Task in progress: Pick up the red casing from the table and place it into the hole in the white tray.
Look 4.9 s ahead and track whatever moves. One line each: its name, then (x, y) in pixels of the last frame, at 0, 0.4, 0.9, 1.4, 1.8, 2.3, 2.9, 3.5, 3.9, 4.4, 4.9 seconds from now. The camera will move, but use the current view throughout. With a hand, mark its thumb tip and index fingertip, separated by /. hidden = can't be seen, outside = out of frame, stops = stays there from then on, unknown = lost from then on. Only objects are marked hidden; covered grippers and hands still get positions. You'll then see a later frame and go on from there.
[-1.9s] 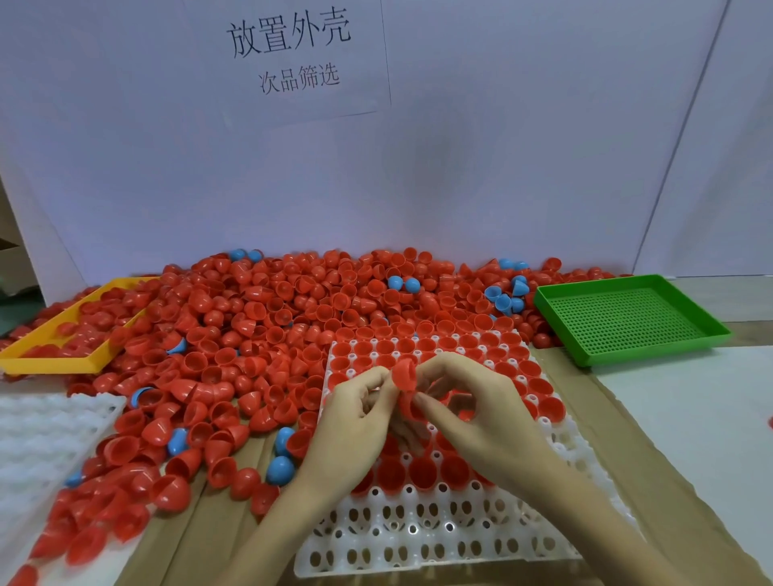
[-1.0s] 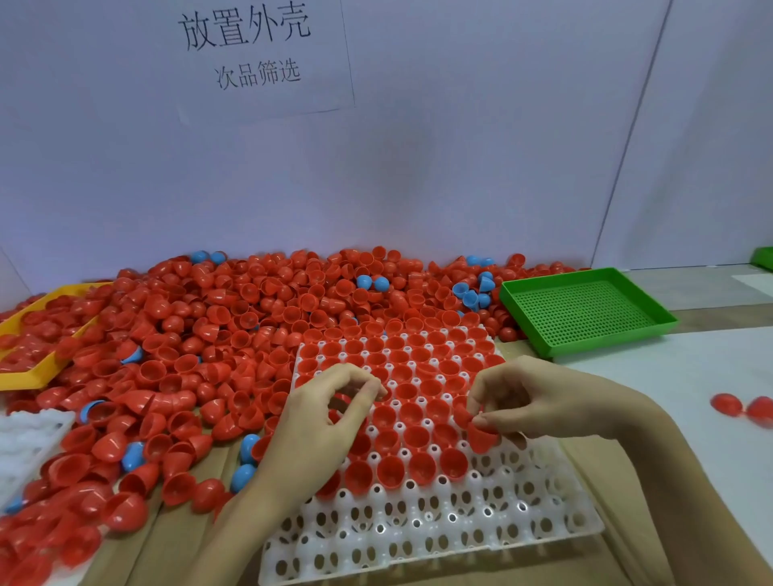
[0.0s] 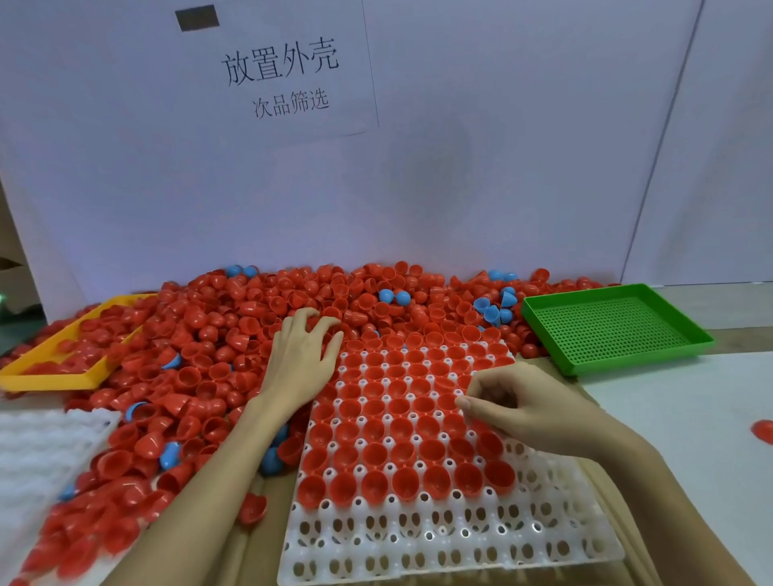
red hinged plastic casing: hidden hidden hidden (291, 313) (308, 325) (383, 389) (385, 377) (387, 383) (481, 382) (513, 477) (462, 462)
left hand: (339, 335)/(336, 325) (336, 329)/(332, 318) (305, 336)/(296, 324) (296, 318)/(287, 308) (291, 311)/(323, 341) (379, 359)/(409, 413) (406, 396)/(397, 366) (403, 393)/(403, 366) (337, 364)/(342, 359) (328, 363)/(336, 361) (307, 367)/(307, 357)
right hand: (456, 401)/(474, 423) (456, 397)/(469, 419) (456, 394)/(465, 417) (455, 397)/(464, 420) (450, 397)/(457, 418) (419, 401)/(400, 376) (425, 378)/(415, 352) (424, 397)/(412, 392) (487, 371)/(482, 377) (521, 453)/(521, 456) (470, 450)/(472, 448)

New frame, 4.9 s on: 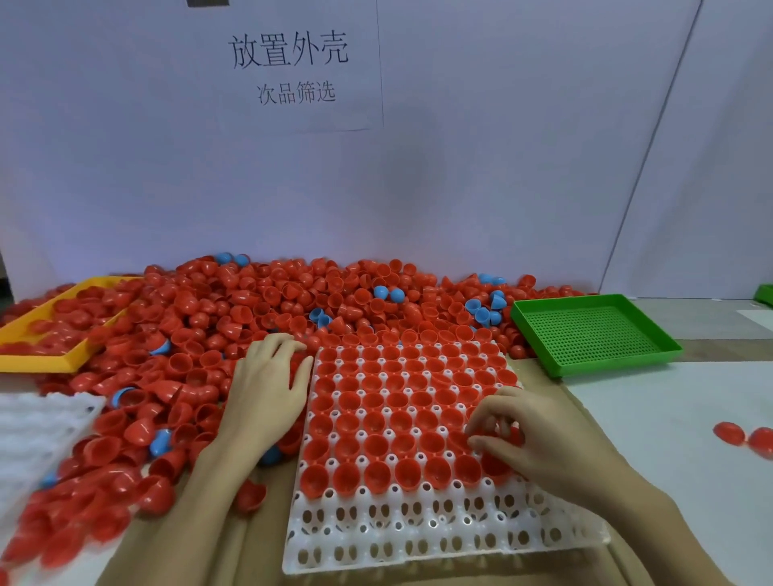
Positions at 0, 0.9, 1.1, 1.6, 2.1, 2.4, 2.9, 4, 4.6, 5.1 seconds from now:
red hinged plastic casing: hidden (288, 336) (288, 338) (407, 379) (406, 372) (398, 376) (405, 370) (553, 442) (546, 449) (546, 449)
left hand: (306, 358)/(305, 349) (302, 353)/(298, 314) (302, 351)/(297, 313) (394, 399)/(393, 338) (397, 382)/(391, 339) (379, 358)/(394, 365) (393, 372)/(397, 378) (339, 352)/(352, 369) (291, 365)/(285, 323) (295, 369)/(290, 369)
right hand: (469, 442)/(471, 440) (456, 358)/(450, 368) (453, 359)/(446, 367) (414, 400)/(405, 359) (414, 392)/(410, 357) (406, 397)/(401, 349) (416, 369)/(422, 342) (562, 445)/(551, 440) (475, 376)/(466, 381) (467, 348)/(452, 347)

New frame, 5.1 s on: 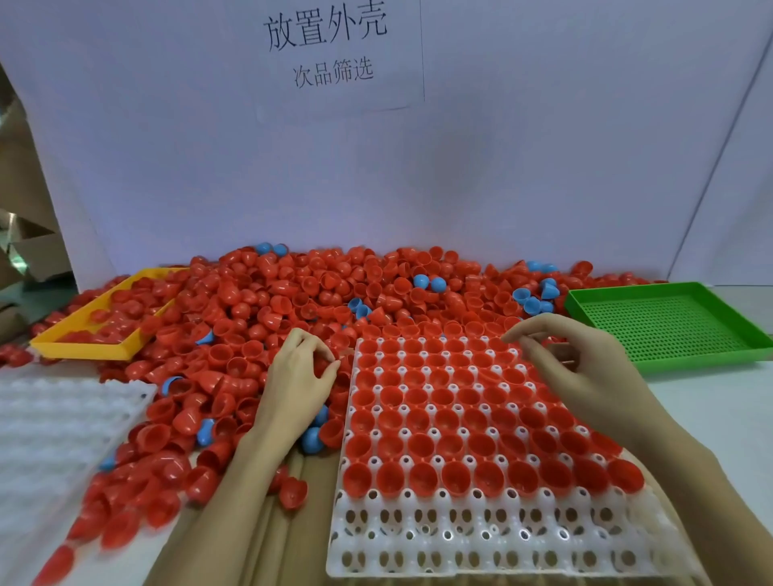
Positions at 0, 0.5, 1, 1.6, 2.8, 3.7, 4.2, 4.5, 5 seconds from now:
red hinged plastic casing: (324, 360) (434, 352) (438, 365) (426, 352) (422, 404) (350, 537) stops
left hand: (335, 361)/(330, 361) (421, 375)/(407, 321) (435, 379)/(419, 327) (409, 346)/(445, 374) (419, 358)/(434, 377) (320, 323)/(340, 342) (328, 344)/(332, 328) (332, 342)/(341, 335) (334, 335)/(325, 328)
right hand: (521, 343)/(505, 342) (468, 393)/(457, 321) (457, 387)/(454, 347) (455, 387)/(445, 354) (436, 418)/(418, 393) (352, 508)/(347, 500) (463, 375)/(454, 387) (476, 376)/(467, 388) (474, 378)/(464, 391)

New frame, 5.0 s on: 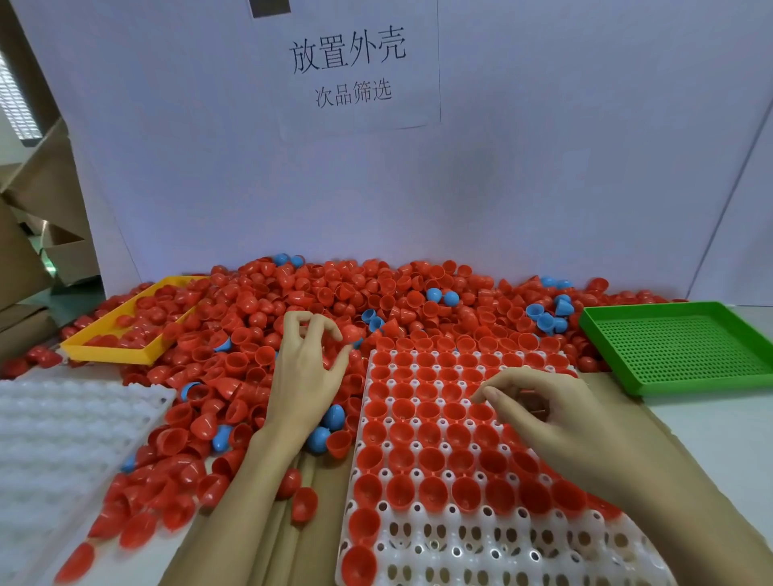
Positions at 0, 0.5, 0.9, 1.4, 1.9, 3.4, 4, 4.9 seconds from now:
red hinged plastic casing: (342, 340) (437, 375) (461, 372) (452, 374) (445, 377) (398, 541) stops
left hand: (347, 346)/(339, 339) (438, 387)/(434, 364) (460, 392)/(452, 356) (443, 383)/(447, 339) (434, 358)/(472, 398) (359, 332)/(383, 380) (355, 366)/(351, 329) (356, 348)/(337, 330)
right hand: (486, 394)/(476, 406) (461, 408)/(452, 353) (483, 381)/(471, 363) (470, 392)/(461, 364) (464, 398)/(459, 362) (395, 530)/(383, 525) (400, 499)/(388, 502) (409, 482)/(396, 488)

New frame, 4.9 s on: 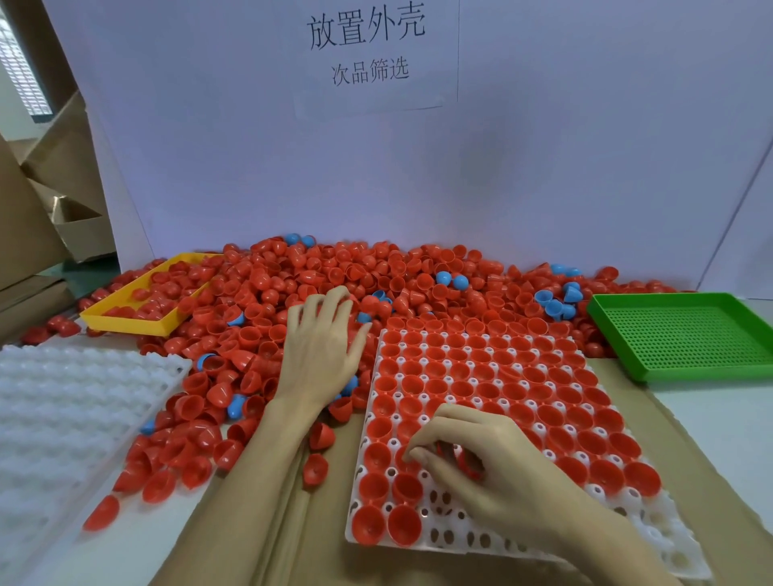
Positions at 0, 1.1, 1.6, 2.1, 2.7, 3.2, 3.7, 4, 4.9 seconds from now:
red hinged plastic casing: hidden (467, 370) (445, 353) (448, 389) (443, 493) (445, 512) stops
left hand: (366, 325)/(348, 308) (458, 379)/(451, 346) (426, 332)/(463, 368) (428, 337)/(437, 384) (383, 319)/(411, 372) (344, 340)/(342, 320) (345, 343)/(337, 334) (325, 300)/(318, 286) (335, 296)/(338, 286)
right hand: (418, 449)/(405, 455) (470, 382)/(474, 361) (465, 387)/(464, 354) (459, 401)/(454, 390) (448, 491)/(443, 480) (439, 461)/(447, 477) (463, 403)/(462, 432) stops

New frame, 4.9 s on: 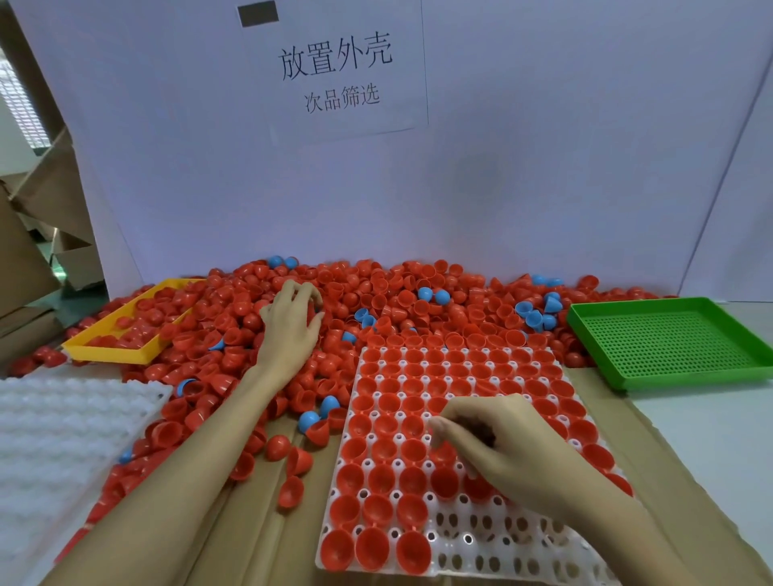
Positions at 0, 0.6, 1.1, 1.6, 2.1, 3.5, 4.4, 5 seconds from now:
red hinged plastic casing: (309, 311) (426, 386) (421, 383) (410, 382) (434, 404) (452, 519) (450, 538) (450, 538)
left hand: (315, 316)/(317, 307) (411, 381)/(408, 369) (412, 394)/(399, 351) (393, 369)/(427, 390) (439, 425)/(431, 374) (348, 358)/(371, 373) (320, 333)/(319, 322) (336, 331)/(345, 306)
right hand: (432, 419)/(435, 448) (425, 414)/(423, 374) (430, 412)/(422, 368) (425, 410)/(424, 373) (435, 395)/(448, 411) (448, 532)/(449, 511) (436, 424)/(447, 453) (441, 414)/(450, 446)

